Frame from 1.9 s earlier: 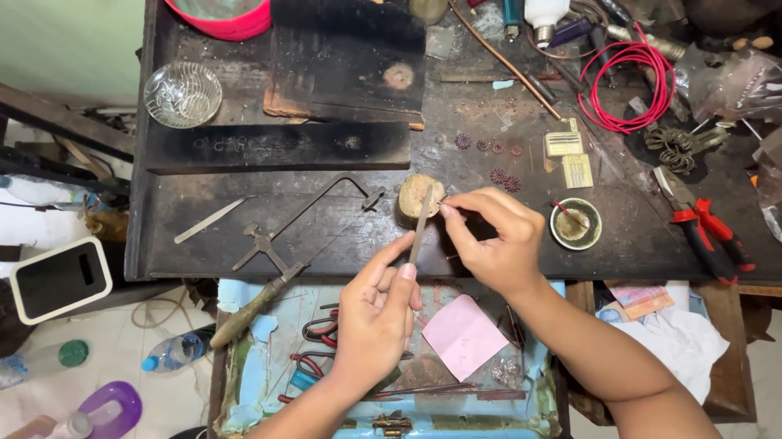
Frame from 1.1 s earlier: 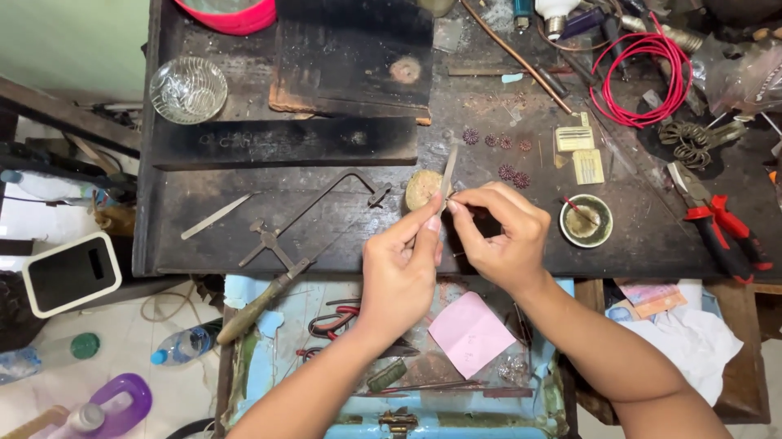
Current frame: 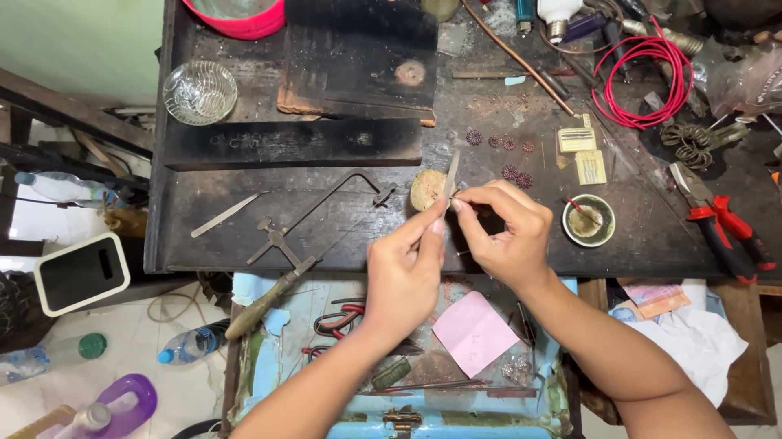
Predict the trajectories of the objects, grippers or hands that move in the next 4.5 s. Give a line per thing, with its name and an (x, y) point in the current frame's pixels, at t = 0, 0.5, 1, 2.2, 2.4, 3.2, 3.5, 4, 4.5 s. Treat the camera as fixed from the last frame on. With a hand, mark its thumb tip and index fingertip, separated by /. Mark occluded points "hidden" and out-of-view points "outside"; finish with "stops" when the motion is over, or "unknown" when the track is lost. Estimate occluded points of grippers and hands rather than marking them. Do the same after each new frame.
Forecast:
flat metal hand file: (442, 213) (417, 224) (427, 243) (385, 223) (392, 221) (371, 248) (372, 247) (390, 249) (399, 258)
short thin copper wire piece: (453, 199) (450, 251) (452, 274) (442, 256) (481, 225) (474, 199) (466, 197) stops
short thin copper wire piece: (464, 252) (464, 252) (464, 252) (464, 252) (464, 252) (464, 252) (467, 251) (445, 238) (450, 244)
left hand: (438, 226)/(448, 201) (437, 263)/(434, 241) (442, 283)/(447, 270) (408, 260)/(414, 252) (409, 259)/(409, 233) (372, 267)/(364, 238) (375, 267)/(367, 238) (388, 278)/(384, 248) (398, 279)/(400, 251)
right hand: (461, 197)/(462, 203) (455, 246)/(452, 247) (460, 281)/(457, 274) (467, 259)/(487, 240) (505, 226)/(520, 215) (491, 197)/(484, 193) (467, 268)/(463, 255) (455, 240)/(449, 236) (462, 251)/(464, 230)

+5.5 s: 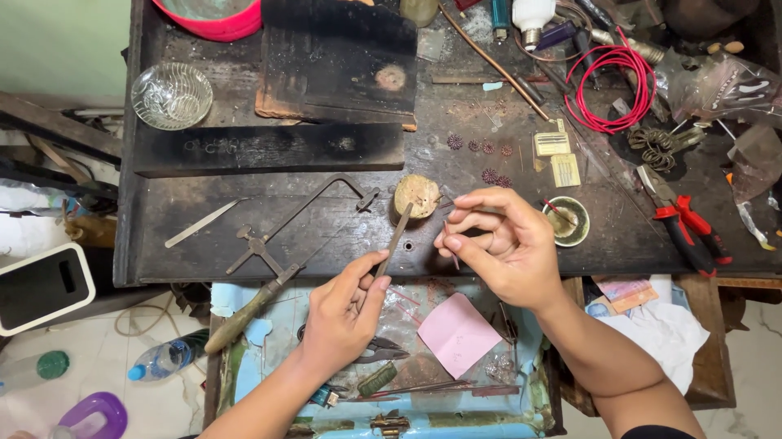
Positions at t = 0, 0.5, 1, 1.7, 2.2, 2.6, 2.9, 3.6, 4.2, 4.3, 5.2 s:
flat metal hand file: (385, 262) (385, 262) (400, 266) (414, 263) (413, 261) (414, 257) (413, 258) (426, 221) (427, 214) (417, 231) (427, 215)
short thin copper wire piece: (452, 250) (453, 236) (442, 201) (444, 210) (442, 210) (443, 207) (442, 208) (440, 203) stops
left hand: (384, 283)/(385, 257) (385, 283)/(386, 256) (397, 286)/(399, 254) (408, 274)/(416, 253) (406, 271)/(415, 251) (406, 266)/(416, 246) (406, 271)/(415, 244) (419, 229)/(431, 207) (421, 217)/(433, 193) (409, 241)/(421, 215) (424, 220)/(432, 197)
right hand: (449, 243)/(462, 208) (455, 221)/(459, 206) (453, 194)/(470, 198) (442, 215)/(446, 208) (442, 216)/(444, 212) (446, 213)/(445, 208) (447, 207)/(445, 208) (446, 202)/(444, 203) stops

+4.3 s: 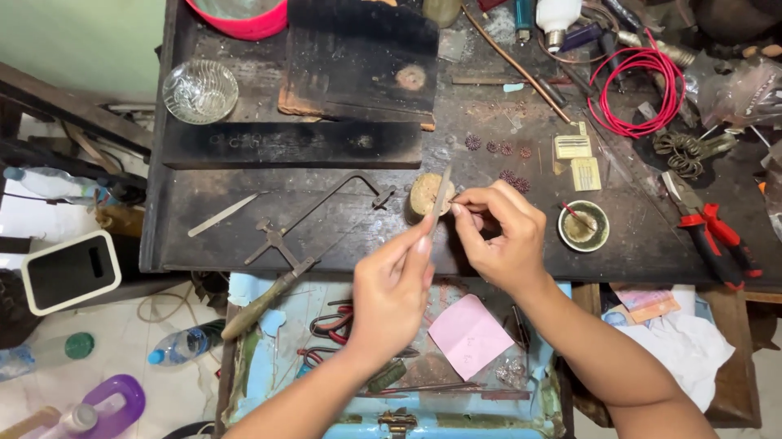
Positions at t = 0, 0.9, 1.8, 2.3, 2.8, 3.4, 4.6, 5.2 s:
flat metal hand file: (431, 230) (442, 215) (434, 220) (438, 208) (417, 245) (408, 237) (419, 259) (420, 258)
short thin copper wire piece: (453, 204) (451, 204) (452, 205) (449, 209) (452, 277) (444, 267) (457, 265) (456, 270)
left hand: (423, 240)/(436, 215) (438, 220)/(448, 197) (431, 233)/(440, 209) (433, 216)/(441, 189) (443, 285)/(443, 270) (437, 276)/(436, 267) (444, 283)/(442, 282) (446, 286)/(444, 280)
right hand: (458, 202)/(457, 205) (458, 203)/(456, 204) (459, 203)/(457, 206) (458, 206)/(455, 206) (460, 275)/(458, 273) (450, 269)/(448, 267) (461, 260)/(464, 237) (461, 260)/(463, 245)

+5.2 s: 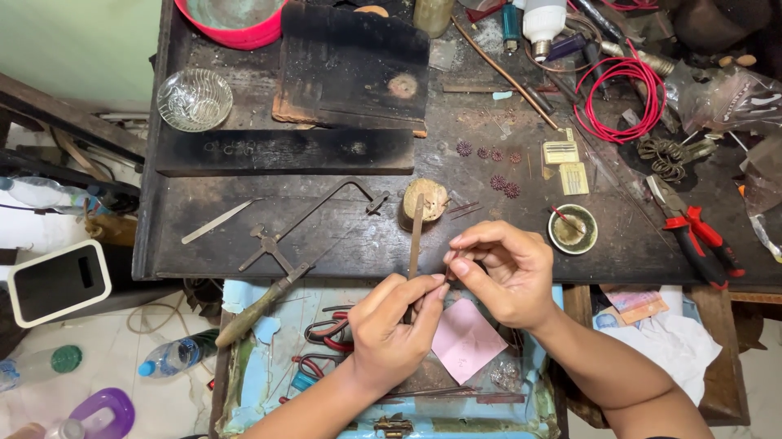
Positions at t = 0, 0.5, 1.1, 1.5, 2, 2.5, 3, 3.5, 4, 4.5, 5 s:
flat metal hand file: (414, 260) (418, 257) (416, 252) (416, 251) (421, 260) (421, 256) (419, 253) (426, 224) (436, 211) (433, 219) (426, 239)
short thin copper wire piece: (450, 271) (451, 267) (445, 268) (446, 213) (445, 208) stops
left hand: (440, 287)/(438, 281) (443, 291)/(441, 282) (439, 284)/(440, 278) (413, 270)/(413, 237) (412, 275)/(422, 244) (413, 273)/(425, 243) (417, 269)/(425, 239) (418, 242)/(429, 214) (425, 212)/(435, 185) (429, 220)/(436, 195) (422, 249)/(431, 221)
right hand: (454, 261)/(456, 246) (451, 264)/(461, 249) (449, 257)/(450, 251) (449, 217)/(448, 214) (450, 213)/(451, 211) (450, 210)/(449, 210) stops

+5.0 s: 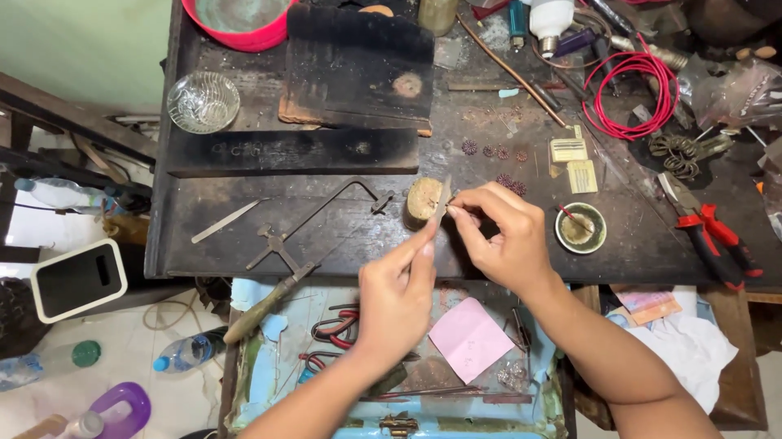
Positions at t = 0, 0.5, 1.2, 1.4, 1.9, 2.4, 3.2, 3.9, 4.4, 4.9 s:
flat metal hand file: (430, 239) (428, 246) (437, 221) (437, 212) (438, 211) (420, 238) (419, 234) (413, 225) (402, 261) (409, 245)
short thin copper wire piece: (450, 205) (448, 206) (448, 205) (447, 206) (448, 206) (448, 270) (447, 265) (437, 255) (434, 223) (436, 223)
left hand: (427, 248)/(436, 221) (424, 260)/(433, 230) (430, 231)/(439, 204) (431, 215)/(439, 186) (426, 215)/(437, 185) (437, 276)/(441, 263) (435, 271)/(439, 264) (426, 260)/(436, 257) (397, 282)/(401, 254) (405, 263)/(412, 235)
right hand: (456, 205)/(454, 210) (455, 206)/(455, 210) (455, 204)/(453, 209) (455, 205)/(453, 210) (455, 204)/(453, 209) (456, 270)/(453, 266) (452, 268)/(455, 265) (445, 257)/(445, 259) (439, 226)/(437, 232) (439, 226)/(441, 231)

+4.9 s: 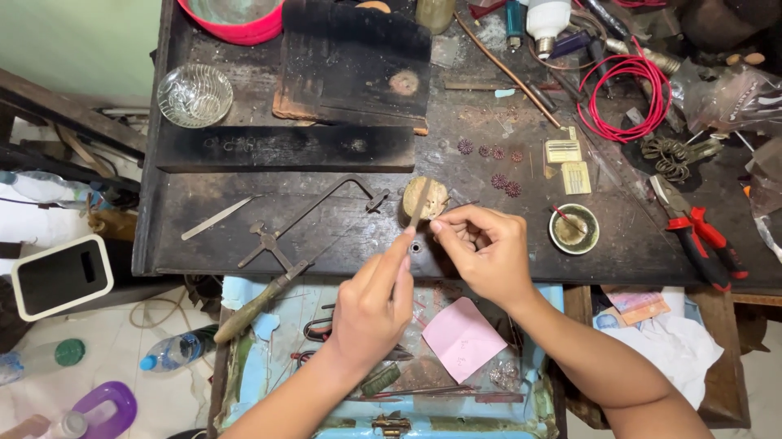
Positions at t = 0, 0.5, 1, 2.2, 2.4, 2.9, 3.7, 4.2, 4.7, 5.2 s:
flat metal hand file: (406, 243) (417, 240) (406, 238) (407, 240) (404, 244) (416, 228) (395, 258) (405, 246) (403, 258) (372, 253)
left hand: (401, 261)/(409, 233) (414, 255)/(428, 227) (406, 254)/(419, 223) (409, 248)/(424, 222) (402, 262)/(416, 235) (411, 239)/(424, 214) (380, 265)/(398, 241) (391, 256)/(407, 235) (396, 280)/(403, 253) (381, 264)/(374, 238)

